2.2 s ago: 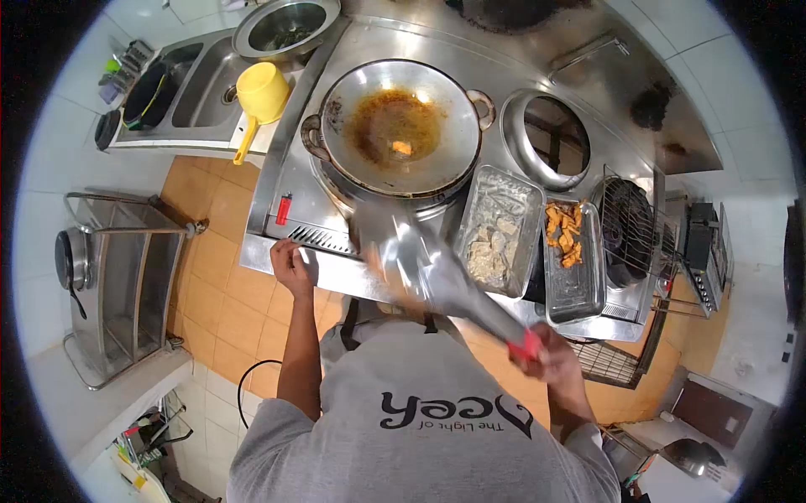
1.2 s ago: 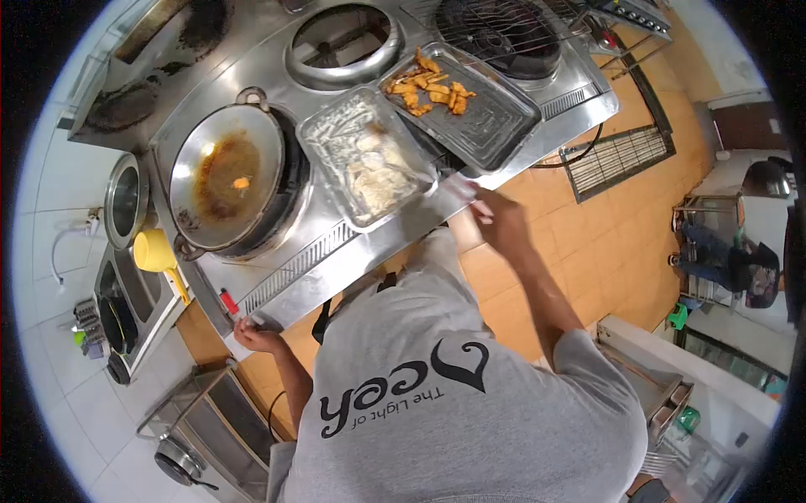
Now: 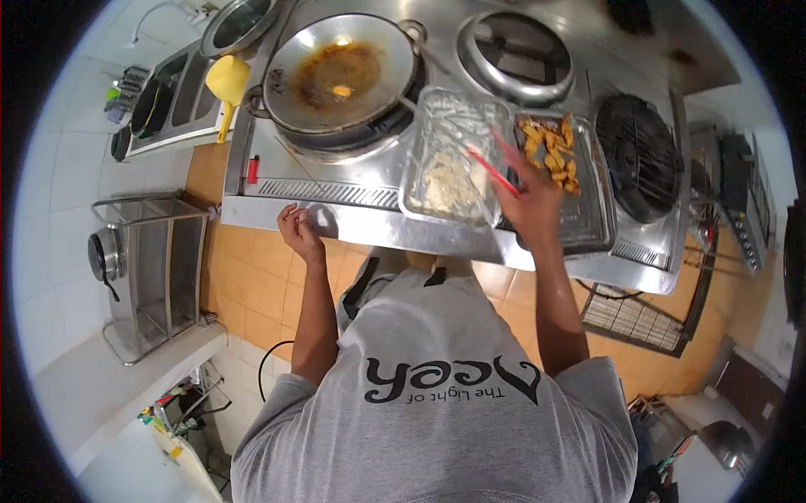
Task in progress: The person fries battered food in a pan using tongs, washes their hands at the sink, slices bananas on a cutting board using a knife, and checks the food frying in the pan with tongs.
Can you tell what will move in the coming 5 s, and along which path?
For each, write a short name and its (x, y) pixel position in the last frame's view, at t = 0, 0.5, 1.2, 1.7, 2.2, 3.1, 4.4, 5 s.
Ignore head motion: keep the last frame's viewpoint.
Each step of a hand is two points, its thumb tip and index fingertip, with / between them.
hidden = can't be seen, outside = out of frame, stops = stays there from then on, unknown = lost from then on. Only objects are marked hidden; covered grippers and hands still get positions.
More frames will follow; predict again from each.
metal tongs with red handles: (463, 146) (390, 111) (399, 113) (369, 142) (373, 110) (372, 139) (362, 128) (577, 234)
golden fried fritter: (341, 91) (341, 91) (330, 100) (300, 91) (312, 84) (315, 111) (331, 124) (550, 193)
left hand: (301, 216)/(305, 212) (266, 192)/(269, 190) (265, 194)/(271, 190) (269, 194)/(274, 191) (270, 194)/(275, 191) (272, 191)/(277, 190) (319, 202)/(327, 198) (329, 203)/(336, 198)
right hand: (497, 181)/(510, 148) (389, 133)/(393, 114) (396, 140)/(400, 136) (368, 174)/(374, 148) (366, 138)/(374, 123) (376, 171)/(377, 149) (408, 148)/(405, 142) (610, 294)/(623, 276)

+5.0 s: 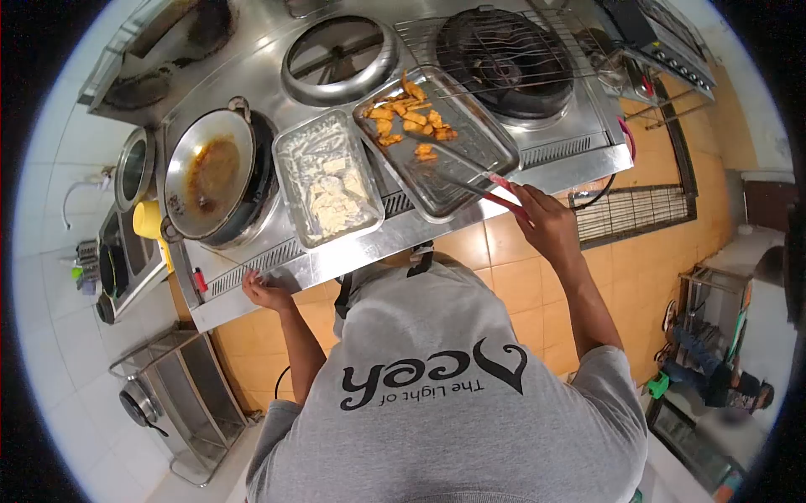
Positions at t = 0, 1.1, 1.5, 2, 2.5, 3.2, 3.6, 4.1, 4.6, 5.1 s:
metal tongs with red handles: (470, 174) (452, 164) (419, 146) (440, 155) (440, 155) (440, 155) (440, 155) (440, 155) hidden hidden
left hand: (251, 278)/(254, 271) (297, 323)/(300, 316) (326, 407)/(329, 399) (394, 472)/(395, 469) (402, 482)/(403, 477) (434, 469)/(436, 465) (478, 459)/(477, 456) (513, 495)/(509, 495) outside outside
right hand: (522, 210)/(518, 184) (472, 206)/(484, 167) (409, 227)/(410, 188) (344, 478)/(331, 466) (316, 493)/(305, 488) (428, 485)/(420, 480) (471, 455)/(468, 450) (484, 473)/(491, 467) outside outside

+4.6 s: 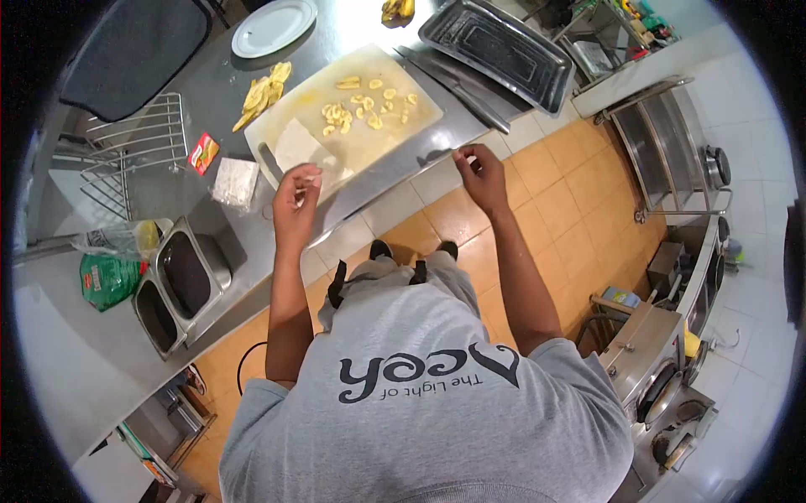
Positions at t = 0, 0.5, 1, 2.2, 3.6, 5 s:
long knife with grey handle: (456, 91) (439, 89) (429, 111) (432, 170) stops
peeled banana chunk: (348, 83) (339, 105) (292, 159) (360, 159) stops
left hand: (317, 179)/(315, 168) (348, 89)/(352, 74) (324, 121)/(312, 105) (367, 148)/(358, 139) stops
right hand: (456, 156)/(460, 157) (474, 115)/(477, 93) (482, 132)/(479, 118) (487, 196)/(470, 169) (487, 191)/(468, 164) (482, 197)/(462, 167)

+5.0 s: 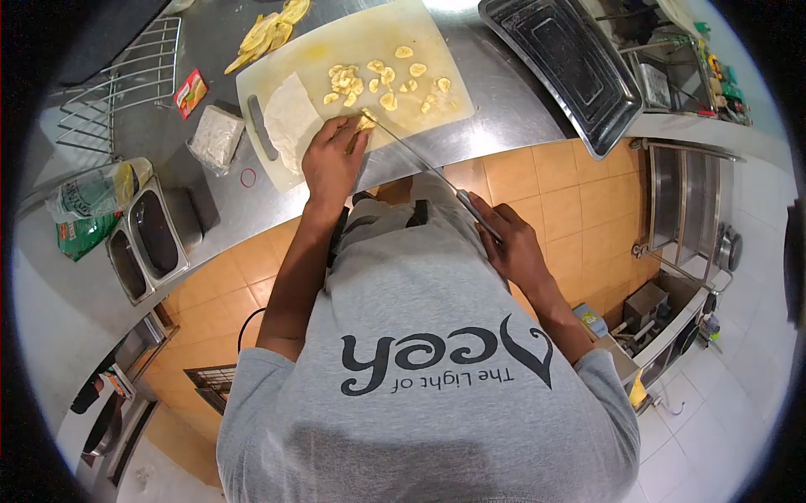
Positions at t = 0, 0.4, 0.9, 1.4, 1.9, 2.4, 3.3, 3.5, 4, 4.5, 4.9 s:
long knife with grey handle: (435, 172) (444, 175) (441, 177) (434, 172) (442, 173) (437, 175) (436, 173) (436, 173) (431, 167) (434, 166) (449, 161)
thin banana slice: hidden hidden hidden hidden hidden hidden hidden hidden (362, 109) (372, 110) (382, 92)
right hand: (484, 233)/(474, 196) (495, 240)/(486, 201) (490, 238)/(479, 201) (481, 229)/(470, 190) (495, 237)/(484, 196) (486, 235)/(475, 197) (488, 232)/(475, 191) (485, 231)/(473, 191) (477, 220)/(467, 181) (484, 222)/(475, 183) (495, 219)/(490, 181)

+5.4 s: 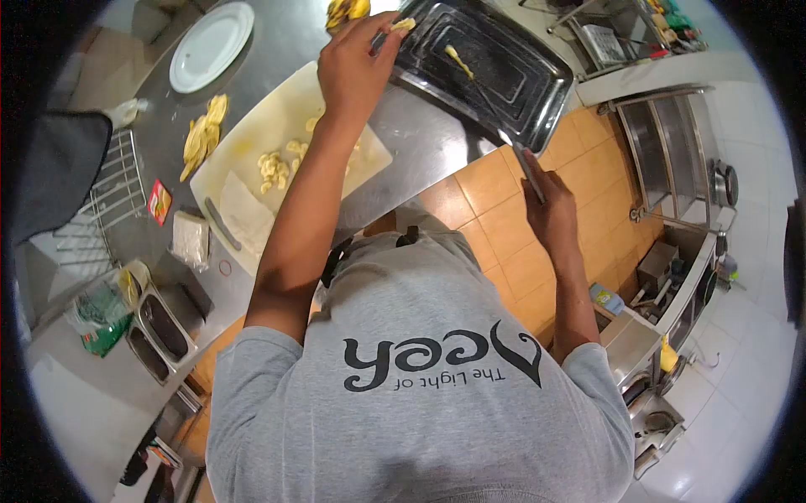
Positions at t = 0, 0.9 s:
long knife with grey handle: (500, 126) (529, 138)
peeled banana chunk: (403, 25) (480, 83)
thin banana slice: (457, 58) (468, 33)
left hand: (397, 32)/(391, 17) (471, 84)/(486, 78)
right hand: (528, 184)/(530, 152) (552, 196)/(551, 167)

